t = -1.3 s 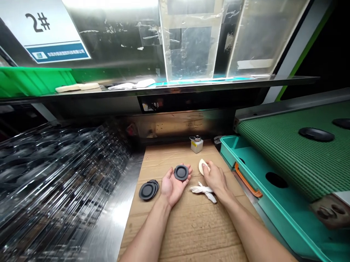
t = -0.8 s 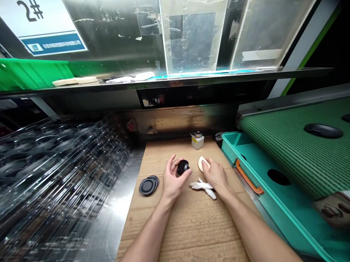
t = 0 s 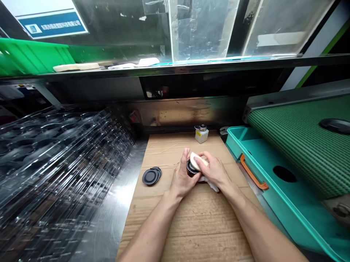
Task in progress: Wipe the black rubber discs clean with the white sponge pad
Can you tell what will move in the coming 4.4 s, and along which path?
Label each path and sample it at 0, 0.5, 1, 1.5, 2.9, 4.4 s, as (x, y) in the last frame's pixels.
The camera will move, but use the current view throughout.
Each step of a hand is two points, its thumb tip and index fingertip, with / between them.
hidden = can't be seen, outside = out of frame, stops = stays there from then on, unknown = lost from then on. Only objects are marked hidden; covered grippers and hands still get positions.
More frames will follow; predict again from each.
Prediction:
black rubber disc: (191, 169) (192, 168) (189, 159) (186, 160) (186, 160) (174, 169)
white sponge pad: (197, 161) (196, 161) (205, 158) (204, 162) stops
left hand: (200, 174)/(185, 150) (199, 171)/(189, 151) (195, 168)/(179, 151) (193, 167)/(178, 149) (192, 167)/(178, 149) (175, 171)/(173, 165)
right hand: (197, 160)/(197, 157) (199, 158)/(196, 154) (207, 155)/(208, 154) (206, 158)/(205, 157) (205, 161)/(203, 159) (204, 160)/(203, 160)

